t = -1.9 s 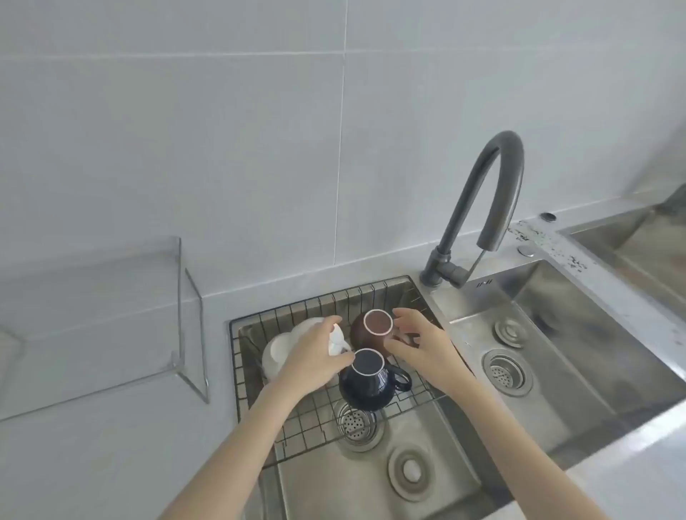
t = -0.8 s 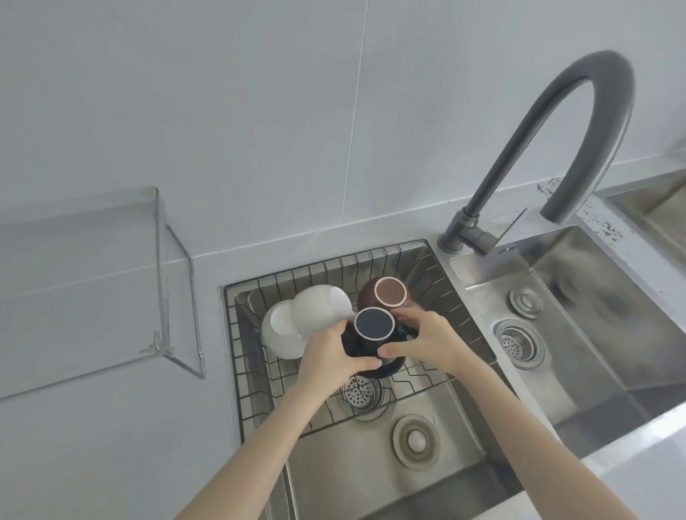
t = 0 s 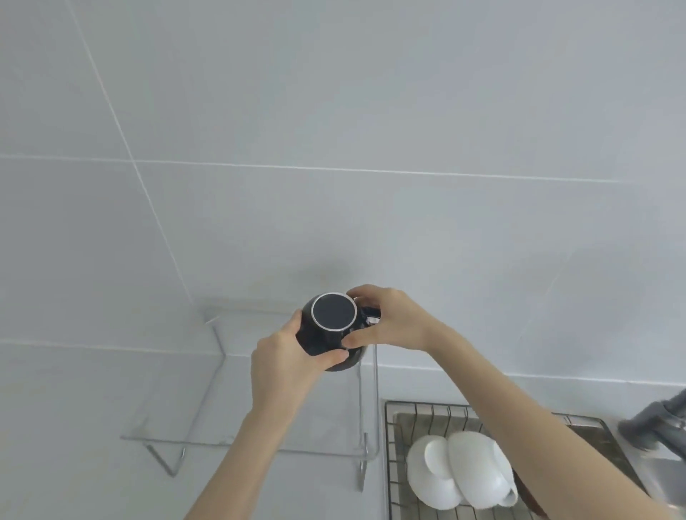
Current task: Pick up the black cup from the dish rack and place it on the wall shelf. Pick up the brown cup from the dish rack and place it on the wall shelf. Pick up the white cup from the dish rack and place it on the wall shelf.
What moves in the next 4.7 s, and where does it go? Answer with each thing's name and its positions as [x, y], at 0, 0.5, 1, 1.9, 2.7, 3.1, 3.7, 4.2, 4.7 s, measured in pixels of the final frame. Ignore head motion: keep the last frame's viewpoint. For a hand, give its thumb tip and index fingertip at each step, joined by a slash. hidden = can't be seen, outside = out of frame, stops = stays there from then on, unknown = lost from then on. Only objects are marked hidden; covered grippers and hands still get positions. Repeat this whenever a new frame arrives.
brown cup: [541, 478] [541, 478] [541, 478] [551, 483] [511, 386] [342, 387] [310, 402] stops
left hand: [350, 354]/[322, 315] [339, 354]/[317, 329] [362, 348]/[327, 308] [556, 487]/[524, 443] [537, 418]/[483, 358] [362, 425]/[338, 380] [321, 425]/[312, 386] [363, 403]/[337, 344] [493, 494]/[465, 427]
right hand: [343, 343]/[340, 302] [331, 347]/[325, 311] [413, 331]/[409, 308] outside/[593, 513] [581, 388]/[573, 382] [402, 376]/[394, 383] [365, 415]/[349, 409] [431, 398]/[419, 388] [524, 490]/[519, 483]

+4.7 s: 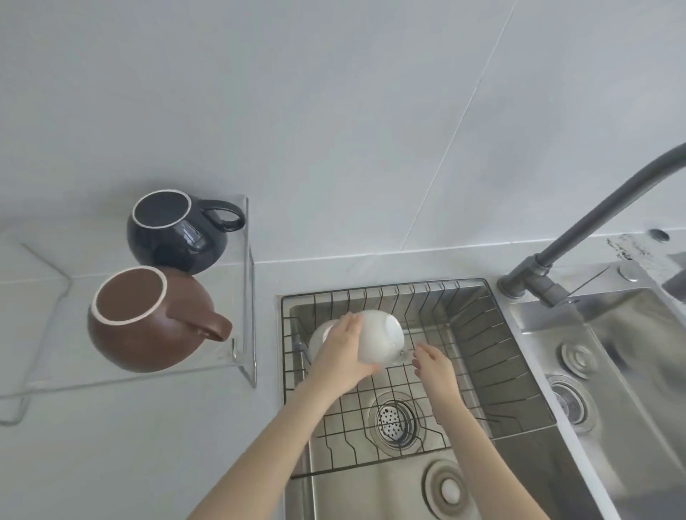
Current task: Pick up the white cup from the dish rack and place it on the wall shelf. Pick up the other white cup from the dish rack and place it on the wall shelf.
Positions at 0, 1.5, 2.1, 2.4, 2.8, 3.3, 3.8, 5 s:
white cup: [373, 338] [5, 238] [30, 249] [15, 248] stops
white cup: [320, 342] [320, 342] [320, 342] [320, 342] [320, 342] [345, 347] [357, 328] outside
left hand: [383, 363]/[362, 309] [6, 257]/outside [37, 269]/outside [23, 268]/outside [266, 305]/[270, 253] [348, 375]/[327, 316] [369, 358]/[343, 310] outside
right hand: [414, 351]/[412, 346] [19, 183]/[60, 215] [32, 198]/[63, 214] [76, 178]/[62, 167] [358, 257]/[337, 250] [373, 354]/[372, 343] [388, 332]/[387, 324] outside

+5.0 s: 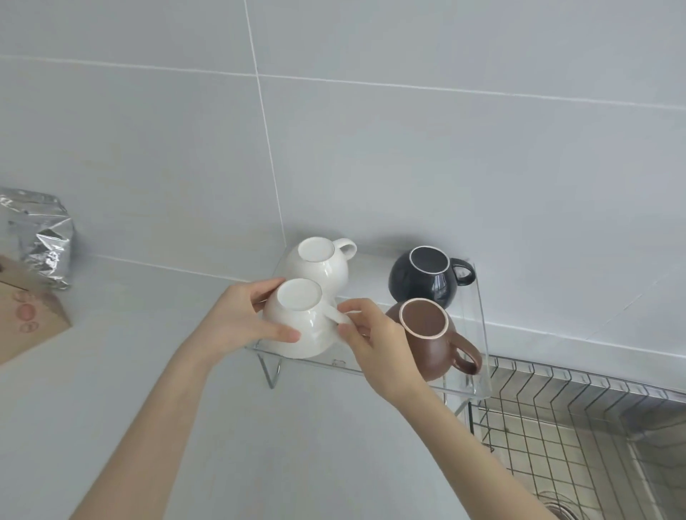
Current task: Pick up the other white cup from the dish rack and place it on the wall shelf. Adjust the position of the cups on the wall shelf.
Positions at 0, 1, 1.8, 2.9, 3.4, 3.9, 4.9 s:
left hand: [299, 348]/[310, 294] [413, 330]/[427, 320] [405, 334]/[396, 312] [392, 253]/[403, 262] [317, 217]/[307, 218] [302, 215]/[303, 235] [265, 250]/[285, 255]
right hand: [342, 322]/[336, 309] [483, 355]/[471, 323] [501, 356]/[487, 330] [500, 288]/[477, 276] [385, 207]/[372, 219] [358, 218]/[353, 228] [348, 290]/[337, 282]

